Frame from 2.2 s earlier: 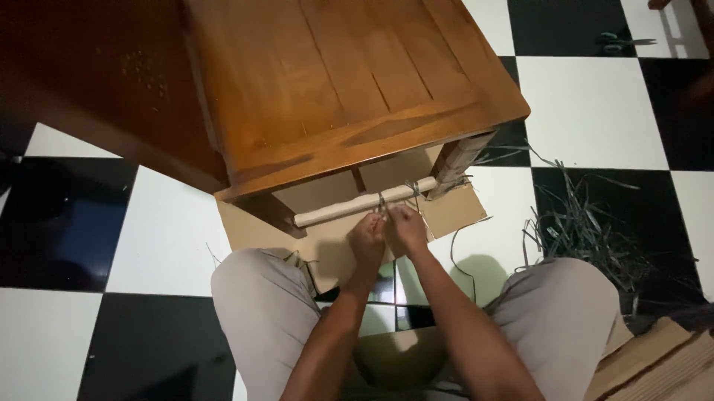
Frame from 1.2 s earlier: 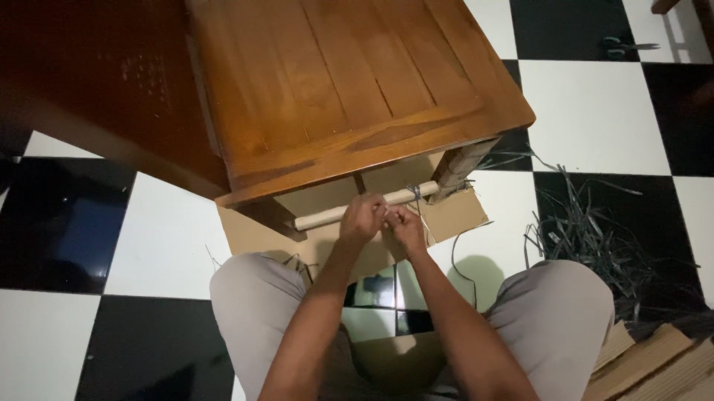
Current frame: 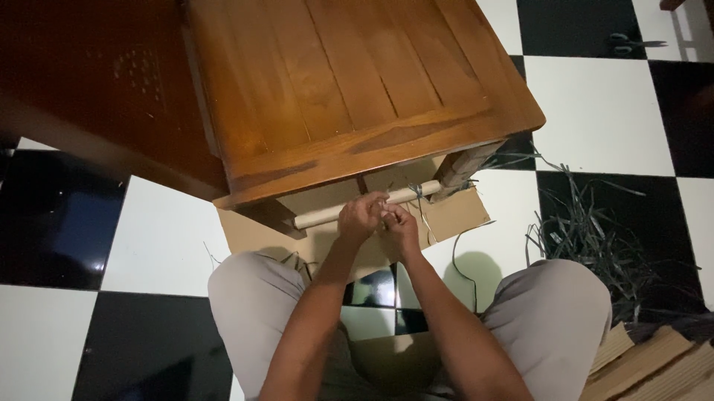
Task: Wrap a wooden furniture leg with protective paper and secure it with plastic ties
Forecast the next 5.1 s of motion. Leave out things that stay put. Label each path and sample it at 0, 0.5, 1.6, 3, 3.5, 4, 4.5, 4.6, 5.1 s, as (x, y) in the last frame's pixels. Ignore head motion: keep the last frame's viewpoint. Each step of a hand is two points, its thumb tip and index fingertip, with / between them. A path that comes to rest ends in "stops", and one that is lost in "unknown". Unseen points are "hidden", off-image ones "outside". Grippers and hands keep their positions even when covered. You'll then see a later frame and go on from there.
left hand: (380, 206)/(386, 201) (381, 209)/(376, 206) (382, 210)/(378, 212) (378, 209)/(378, 206) (379, 203)/(372, 203) (376, 202)/(372, 203) (375, 202)/(375, 201) (374, 200)/(373, 199) (370, 191)/(365, 203)
right hand: (385, 216)/(382, 210) (391, 216)/(389, 210) (385, 212)/(384, 205) (385, 208)/(383, 204) (383, 210)/(386, 206) (385, 212)/(382, 206) (383, 211)/(383, 206) (385, 213)/(387, 211) (387, 227)/(386, 225)

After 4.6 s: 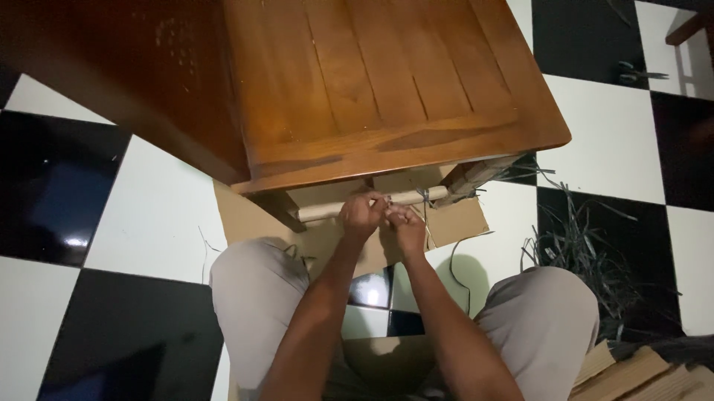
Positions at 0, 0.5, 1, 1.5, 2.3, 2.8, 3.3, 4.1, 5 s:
dark gray plastic tie: hidden hidden hidden hidden (488, 301) (484, 310) (466, 316) (454, 277) (452, 262)
left hand: (383, 200)/(381, 199) (379, 191)/(374, 202) (391, 202)/(386, 197) (454, 267)/(453, 268) (469, 309)/(464, 307) (476, 315)/(472, 313) (463, 309)/(457, 308) (450, 266)/(451, 267) (445, 271)/(444, 271)
right hand: (391, 214)/(392, 212) (390, 228)/(389, 226) (397, 240)/(394, 240) (439, 267)/(434, 272) (486, 326)/(494, 324) (522, 337)/(520, 332) (474, 302)/(475, 285) (446, 291)/(439, 286) (464, 266)/(458, 257)

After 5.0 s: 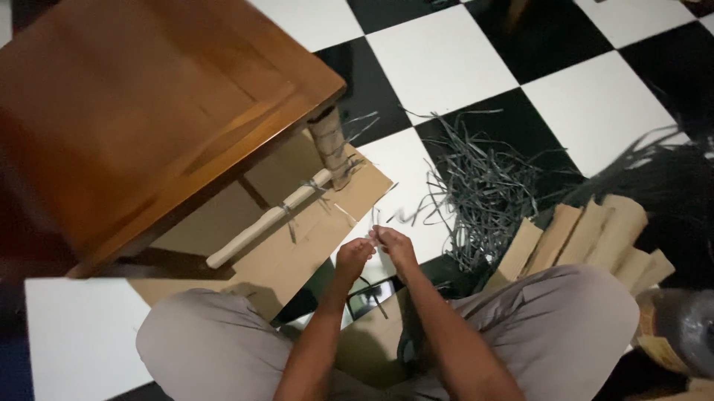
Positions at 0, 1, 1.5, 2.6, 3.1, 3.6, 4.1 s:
dark gray plastic tie: (373, 234) (278, 253) (273, 245) (268, 239) (260, 233) (259, 224) (249, 228)
left hand: (372, 245)/(373, 245) (299, 268)/(308, 272) (270, 255)/(270, 258) (252, 227)/(250, 229) (259, 228)/(259, 229) (253, 231)/(255, 234) (256, 232)/(250, 234)
right hand: (380, 232)/(375, 228) (278, 252)/(277, 263) (283, 248)/(280, 246) (275, 237)/(277, 237) (266, 237)/(270, 242) (261, 213)/(260, 212) (257, 220)/(259, 227)

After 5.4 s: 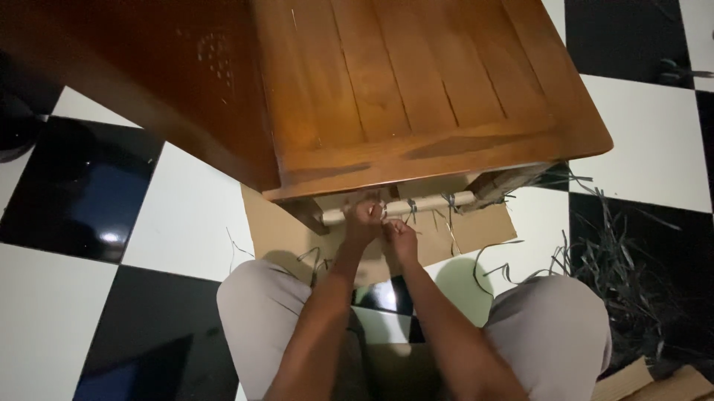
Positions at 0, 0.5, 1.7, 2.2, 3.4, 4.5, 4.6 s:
left hand: (380, 204)/(376, 217) (390, 217)/(385, 219) (381, 224)/(380, 220) (380, 202)/(382, 204) (382, 208)/(387, 208) (378, 194)/(378, 200) (380, 192)/(378, 201)
right hand: (388, 223)/(383, 226) (390, 227)/(387, 234) (388, 215)/(386, 214) (388, 216)/(385, 211) (392, 215)/(387, 210) (401, 219)/(401, 222) (402, 221)/(400, 223)

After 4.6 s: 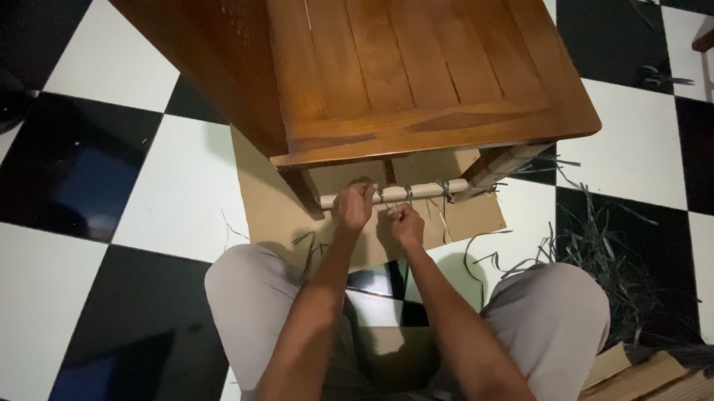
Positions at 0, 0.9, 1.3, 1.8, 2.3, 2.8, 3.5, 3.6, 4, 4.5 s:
left hand: (376, 182)/(373, 193) (383, 202)/(384, 203) (378, 198)/(383, 190) (376, 198)/(377, 196) (376, 196)/(377, 197) (377, 196)/(375, 198) (376, 195)/(376, 197) (374, 191)/(374, 194) (369, 186)/(366, 196) (371, 193)/(370, 188)
right hand: (396, 214)/(394, 216) (385, 207)/(383, 199) (385, 202)/(381, 203) (387, 203)/(391, 202) (384, 204)/(384, 198) (385, 206)/(383, 200) (381, 206)/(381, 201) (383, 208)/(383, 204) (390, 215)/(388, 214) (395, 225)/(389, 225)

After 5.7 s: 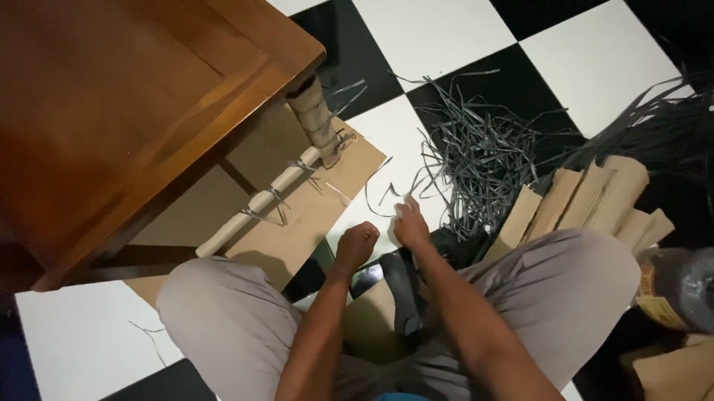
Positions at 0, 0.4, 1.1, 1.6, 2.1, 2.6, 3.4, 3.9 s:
dark gray plastic tie: (393, 192) (387, 190) (301, 242) (237, 283) (204, 302) (196, 297) (161, 279) (174, 267)
left hand: (376, 232)/(376, 234) (364, 230)/(367, 232) (309, 220)/(308, 219) (233, 265)/(238, 257) (242, 271)/(244, 272) (231, 264)/(230, 266) (218, 243)/(200, 231) (211, 234)/(219, 244)
right hand: (399, 220)/(399, 208) (393, 210)/(391, 194) (324, 237)/(328, 231) (278, 266)/(283, 265) (250, 288)/(244, 273) (258, 269)/(258, 271) (214, 241)/(212, 247) (228, 242)/(225, 247)

